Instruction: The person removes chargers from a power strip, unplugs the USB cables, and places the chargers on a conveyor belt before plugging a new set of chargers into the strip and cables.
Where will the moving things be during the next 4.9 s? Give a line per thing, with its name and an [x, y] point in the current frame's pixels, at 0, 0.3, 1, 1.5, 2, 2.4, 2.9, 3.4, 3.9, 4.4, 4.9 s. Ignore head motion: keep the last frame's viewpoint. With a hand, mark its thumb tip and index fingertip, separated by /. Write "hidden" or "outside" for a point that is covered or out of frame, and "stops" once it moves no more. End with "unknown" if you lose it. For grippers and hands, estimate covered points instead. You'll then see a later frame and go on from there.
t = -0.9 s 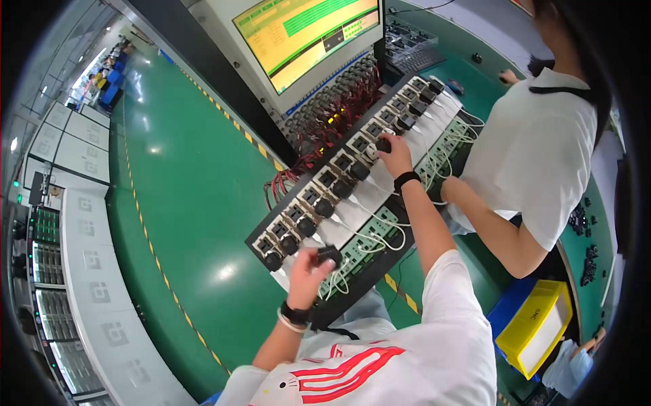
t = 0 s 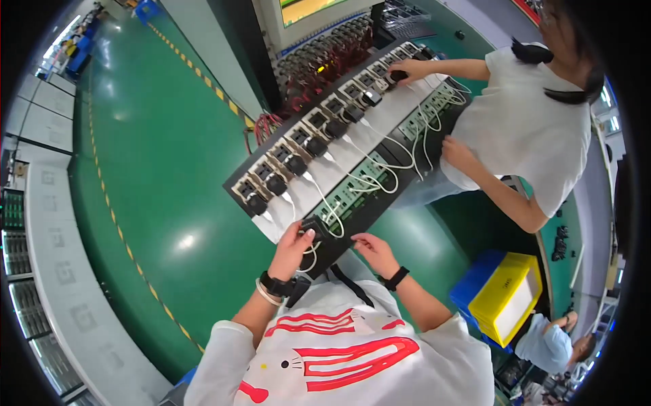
black charger: [312, 228] [328, 229] [400, 113] [378, 89] [386, 86] stops
pair of black chargers: hidden hidden hidden hidden hidden hidden [544, 148] [544, 148] [544, 148] [532, 153] [531, 148]
black charger: hidden hidden hidden hidden hidden hidden [558, 180] [558, 180] [558, 180] [561, 187] [563, 194]
left hand: [312, 232]/[313, 226] [323, 240]/[318, 227] [386, 174]/[380, 159] [352, 248]/[358, 250] [334, 234]/[346, 230] [324, 222]/[338, 224] [350, 212]/[355, 207] [465, 224]/[460, 220] [543, 143]/[539, 130] [533, 159]/[533, 148] [529, 154]/[533, 144]
right hand: [356, 243]/[353, 236] [326, 234]/[332, 213] [396, 120]/[392, 113] [377, 98]/[379, 79] [415, 147]/[417, 137] [445, 209]/[445, 203] [493, 224]/[492, 220] [521, 238]/[518, 236] [548, 218]/[545, 215] [546, 172]/[547, 168] [560, 195]/[562, 192]

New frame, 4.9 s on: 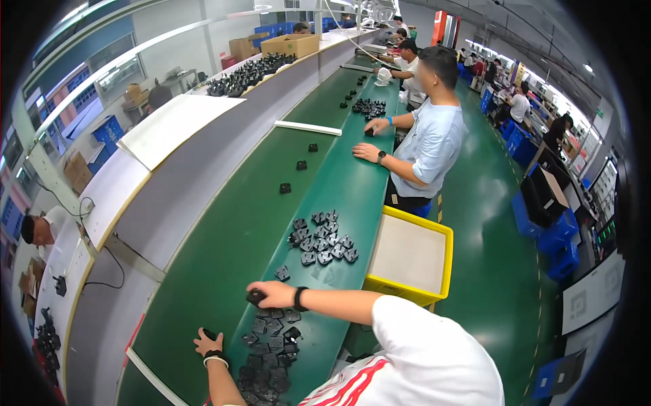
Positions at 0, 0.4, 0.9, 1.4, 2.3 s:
pair of black chargers: [209, 335] [197, 340] outside outside hidden
black charger: [255, 296] [351, 297] [392, 299] [408, 401] hidden
left hand: [220, 339]/[199, 331] [203, 344]/[189, 336] outside outside unknown
right hand: [261, 305]/[249, 291] [353, 305]/[346, 291] [391, 307]/[386, 294] [403, 393]/[390, 402] unknown

